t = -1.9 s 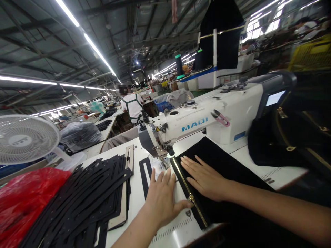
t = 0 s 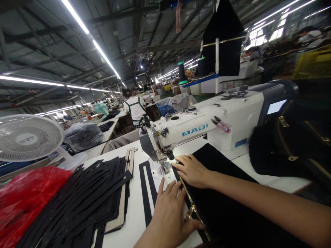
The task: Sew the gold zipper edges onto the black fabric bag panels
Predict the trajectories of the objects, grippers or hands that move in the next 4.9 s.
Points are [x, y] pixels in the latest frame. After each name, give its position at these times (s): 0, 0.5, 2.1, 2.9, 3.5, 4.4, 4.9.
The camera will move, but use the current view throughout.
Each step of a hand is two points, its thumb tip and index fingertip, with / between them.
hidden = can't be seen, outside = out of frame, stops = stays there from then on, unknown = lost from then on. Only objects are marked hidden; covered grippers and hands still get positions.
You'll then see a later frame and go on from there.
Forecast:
black fabric panel with gold zipper: [222, 196] [223, 199] [210, 193] [219, 202] [216, 198] [209, 182] [210, 181]
black slotted zipper trim strip: [149, 194] [149, 194] [154, 198] [170, 209] [178, 198] [176, 186] [178, 178]
left hand: [208, 231]/[190, 188] [212, 246]/[186, 185] [152, 218]/[158, 203] [152, 201]/[162, 186] [164, 191]/[172, 177] [164, 185]/[170, 180] unknown
right hand: [178, 170]/[172, 164] [183, 180]/[179, 167] [179, 180]/[172, 169] [179, 189]/[169, 176] [179, 189]/[167, 176] [176, 181]/[169, 170] [173, 181]/[168, 169]

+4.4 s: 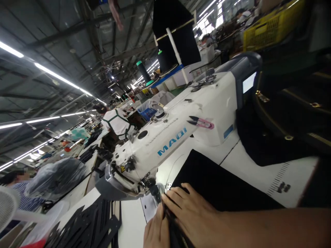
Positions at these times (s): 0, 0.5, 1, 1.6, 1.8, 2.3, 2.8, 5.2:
black fabric panel with gold zipper: [215, 207] [215, 201] [216, 208] [203, 204] [201, 201] [205, 201] [207, 214] [186, 181]
black slotted zipper trim strip: [176, 234] [175, 221] [177, 228] [171, 227] [169, 223] [171, 229] [176, 241] [155, 202]
right hand: [173, 227]/[162, 206] [169, 225]/[160, 203] [177, 231]/[166, 205] [174, 223]/[156, 210] [172, 224]/[155, 211] [174, 222]/[157, 209] [175, 221]/[157, 207] [175, 234]/[176, 240]

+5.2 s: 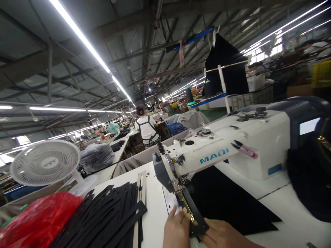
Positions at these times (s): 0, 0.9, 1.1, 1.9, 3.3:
black fabric panel with gold zipper: [217, 194] [211, 184] [211, 185] [212, 191] [206, 178]
black slotted zipper trim strip: [185, 198] [181, 191] [180, 191] [183, 197] [178, 187]
left hand: [182, 219]/[192, 217] [179, 218]/[182, 227] [187, 226]/[192, 215] [186, 234]/[194, 223] [180, 204]/[185, 208]
right hand: [200, 235]/[198, 242] [189, 206]/[188, 210] [191, 201]/[190, 208] [207, 232]/[192, 227] [185, 209]/[182, 199]

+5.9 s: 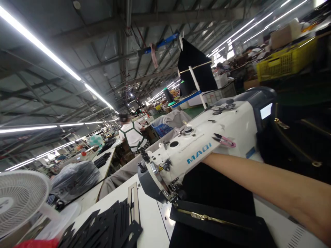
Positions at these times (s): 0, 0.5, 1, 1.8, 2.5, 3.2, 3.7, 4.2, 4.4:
black fabric panel with gold zipper: hidden [219, 217] [234, 234] [244, 246] [255, 247] [247, 242] [237, 228] outside outside
black slotted zipper trim strip: hidden [208, 198] [198, 195] [202, 188] [203, 184] [201, 183] [203, 184] [218, 243] outside

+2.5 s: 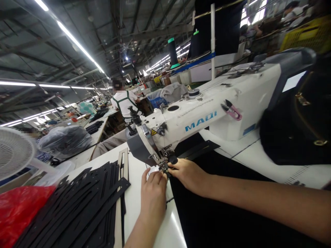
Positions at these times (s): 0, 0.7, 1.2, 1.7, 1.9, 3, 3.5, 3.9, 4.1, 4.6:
black fabric panel with gold zipper: [228, 203] [221, 199] [216, 189] [201, 206] [203, 216] [211, 178] [218, 188] [222, 194] [222, 195] [224, 202]
black slotted zipper trim strip: [192, 154] [191, 152] [193, 153] [198, 200] [205, 207] [163, 174] [174, 193] [181, 204] [181, 204] [182, 208]
left hand: [165, 179]/[169, 180] [163, 175]/[167, 178] [160, 176]/[164, 178] [178, 200]/[183, 190] [205, 227]/[202, 207] [160, 186]/[159, 195] unknown
right hand: [171, 174]/[169, 175] [171, 171]/[169, 174] [172, 168]/[169, 166] [213, 224]/[224, 237] [207, 223]/[229, 227] [173, 232]/[176, 225] unknown

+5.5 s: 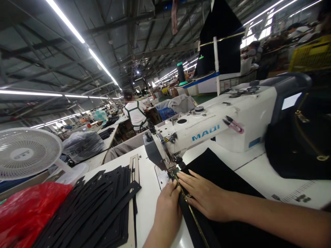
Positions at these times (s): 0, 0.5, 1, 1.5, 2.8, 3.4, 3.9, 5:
black fabric panel with gold zipper: [222, 203] [218, 197] [226, 200] [217, 183] [207, 180] [207, 179] [210, 177] [209, 170]
black slotted zipper trim strip: [193, 214] [188, 205] [190, 207] [182, 188] [183, 188] [179, 183] [178, 180] [176, 177]
left hand: [174, 199]/[182, 187] [177, 197]/[183, 186] [180, 211]/[187, 196] [177, 197]/[184, 188] [180, 194]/[183, 184] [180, 194]/[184, 185] [177, 205]/[181, 195] [173, 193]/[182, 191]
right hand: [189, 201]/[177, 183] [185, 193]/[175, 180] outside/[189, 225] [202, 220]/[184, 209] [177, 166]/[177, 167] [183, 171]/[182, 171] [209, 157]/[210, 157] [194, 208]/[181, 188]

